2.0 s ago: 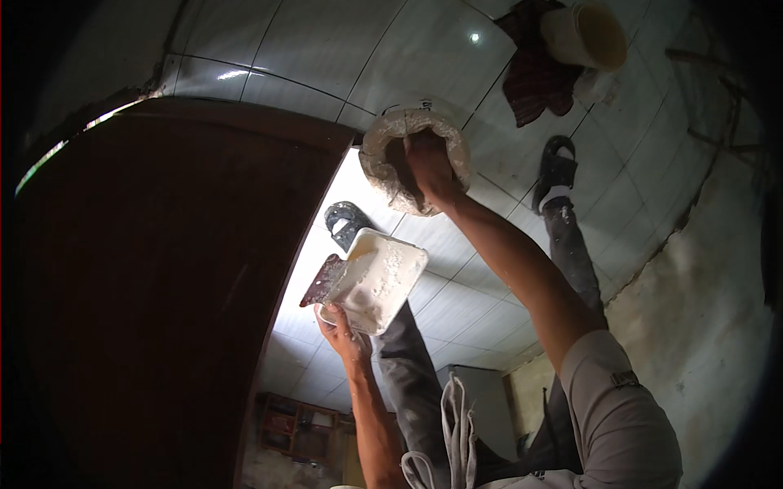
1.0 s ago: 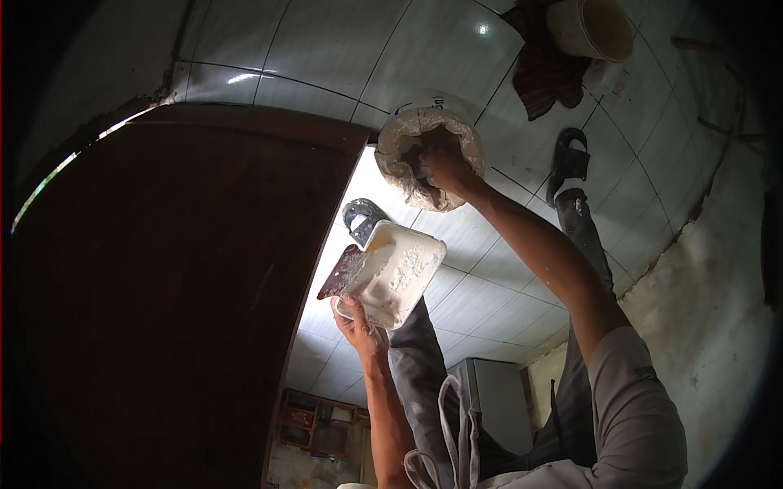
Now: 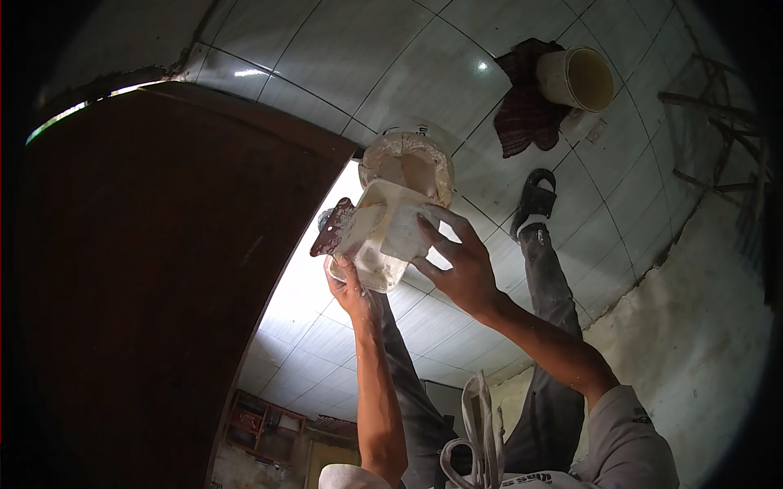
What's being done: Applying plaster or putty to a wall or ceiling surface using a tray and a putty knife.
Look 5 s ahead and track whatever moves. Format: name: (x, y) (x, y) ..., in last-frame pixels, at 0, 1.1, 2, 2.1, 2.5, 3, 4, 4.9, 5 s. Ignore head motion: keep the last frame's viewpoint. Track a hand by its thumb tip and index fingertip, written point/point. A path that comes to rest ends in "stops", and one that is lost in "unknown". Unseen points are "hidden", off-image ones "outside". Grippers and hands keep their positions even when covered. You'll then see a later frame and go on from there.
white plastic tray: (377, 238) hidden (416, 246) (422, 258) outside hidden hidden hidden hidden
dark red putty scraper: (339, 229) hidden (360, 218) (362, 222) hidden hidden hidden hidden hidden
translucent plastic cup: (410, 232) (432, 189) hidden hidden hidden hidden hidden hidden hidden
right hand: (421, 255)/(423, 213) (431, 219)/(447, 175) (435, 154)/(423, 129) (447, 208)/(423, 142) unknown

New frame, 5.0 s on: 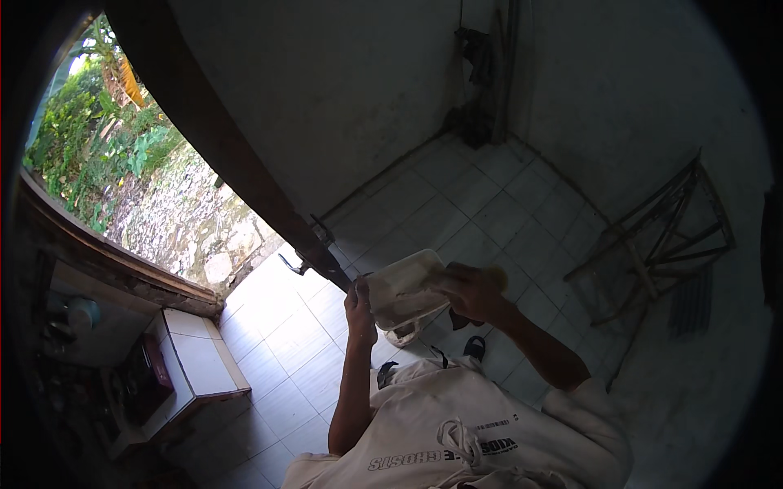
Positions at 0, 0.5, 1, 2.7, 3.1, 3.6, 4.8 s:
white plastic tray: (407, 290) (406, 289) (421, 289) (424, 311) (434, 314) (410, 292) (399, 293)
dark red putty scraper: (418, 297) (418, 299) (433, 291) (433, 292) (450, 274) (401, 268) (394, 269)
left hand: (359, 280)/(372, 278) (361, 280)/(372, 277) (378, 270)/(388, 268) (398, 268)/(409, 276) (419, 292)/(418, 285) (397, 280)/(393, 275) (392, 281)/(385, 276)
right hand: (444, 292)/(428, 283) (443, 297)/(427, 288) (458, 296)/(442, 281) (450, 307)/(450, 286) (459, 278)/(461, 265) (414, 329)/(413, 326) (392, 319)/(395, 319)

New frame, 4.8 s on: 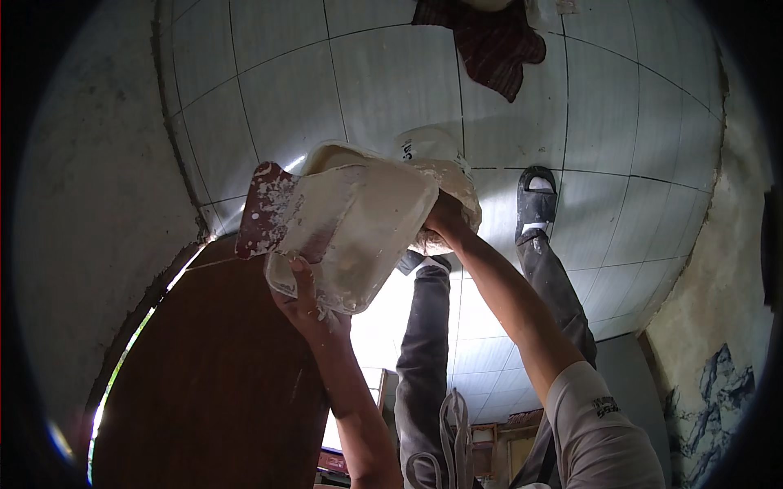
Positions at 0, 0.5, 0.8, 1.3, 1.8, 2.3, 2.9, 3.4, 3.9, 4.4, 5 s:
white plastic tray: (355, 230) (353, 226) (371, 215) (381, 211) (379, 207) (384, 210) (382, 211) (382, 213) (350, 225) (326, 237) (365, 380)
dark red putty scraper: (275, 213) (279, 209) (303, 193) (320, 189) (333, 178) (340, 177) (338, 177) (340, 179) (288, 210) (261, 224) (302, 293)
translucent plastic cup: hidden hidden (461, 205) (531, 194) (448, 181) (426, 204) (427, 201) (432, 203) (502, 187) (442, 208) hidden
left hand: (301, 256)/(289, 239) (304, 252)/(298, 236) (319, 248)/(311, 229) (337, 241)/(327, 224) (344, 236)/(331, 216) (350, 237)/(335, 218) (350, 236)/(334, 216) (350, 236)/(336, 216) (308, 258)/(303, 239) (279, 277)/(275, 258) (285, 367)/(286, 320)
right hand: (413, 203)/(417, 191) (427, 218)/(430, 188) (451, 226)/(461, 186) (527, 232)/(574, 155) (451, 235)/(480, 153) (437, 260)/(437, 195) (439, 255)/(431, 201) (449, 248)/(457, 177) (501, 209)/(525, 164) (432, 215)/(444, 196) (366, 388)/(289, 251)

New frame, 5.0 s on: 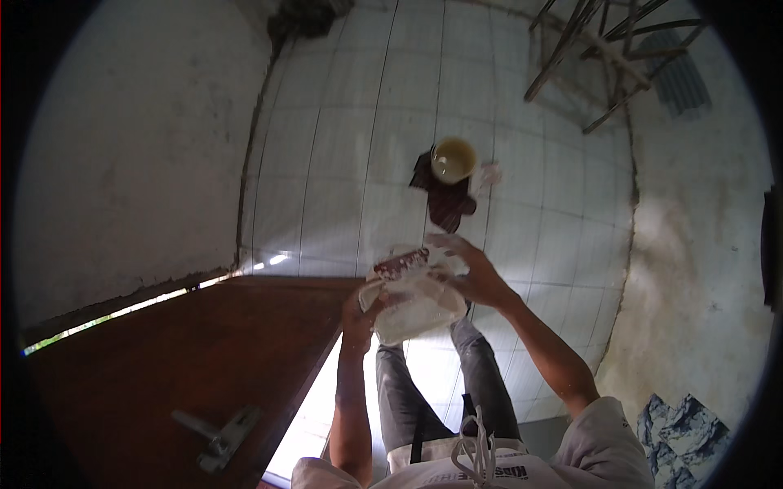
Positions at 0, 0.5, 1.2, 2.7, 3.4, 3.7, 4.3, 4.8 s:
white plastic tray: (414, 302) (433, 323) (411, 304) (411, 351) (417, 344) (415, 341) (406, 332) (410, 347)
dark red putty scraper: (404, 265) (437, 323) (413, 361) (422, 370) (427, 401) (432, 386) (395, 404) (398, 387)
left hand: (385, 294)/(383, 282) (354, 294)/(386, 282) (310, 279)/(348, 265) (299, 323)/(343, 304) (305, 315)/(344, 296) (305, 309)/(346, 294) (296, 304)/(335, 288) (305, 315)/(348, 298)
right hand: (432, 275)/(431, 239) (473, 325)/(456, 301) (454, 363)/(429, 351) (470, 370)/(453, 370) (473, 402)/(452, 397) (463, 392)/(443, 384) (436, 398)/(414, 404) (444, 379)/(399, 394)

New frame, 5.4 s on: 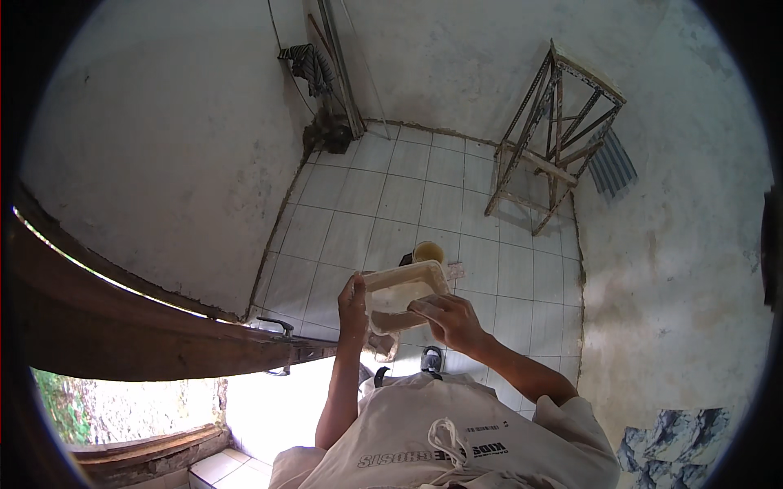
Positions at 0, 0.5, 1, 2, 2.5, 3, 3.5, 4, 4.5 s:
right hand: (428, 314)/(415, 301) (424, 316)/(410, 304) (428, 312)/(415, 300) (427, 314)/(417, 305) (417, 322)/(401, 310) (427, 311)/(417, 303) (422, 308)/(412, 297) stops

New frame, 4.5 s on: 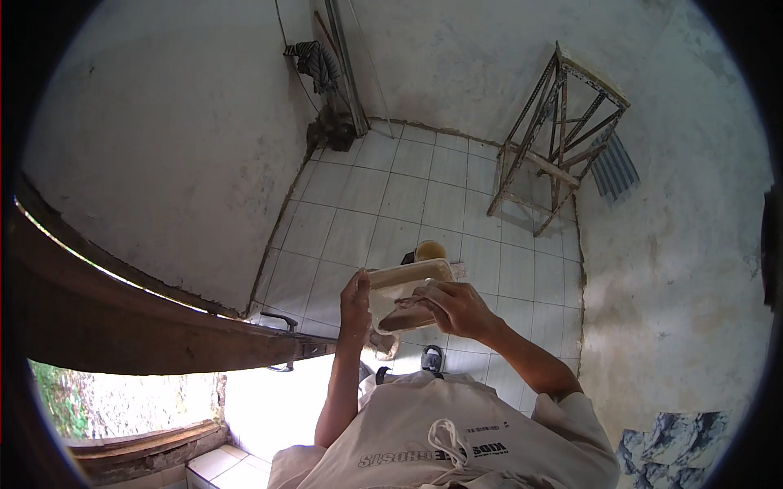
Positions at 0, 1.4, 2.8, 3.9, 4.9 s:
right hand: (427, 307)/(418, 293) (428, 307)/(420, 295) (435, 300)/(428, 288) (434, 292)/(427, 280) (444, 302)/(438, 291)

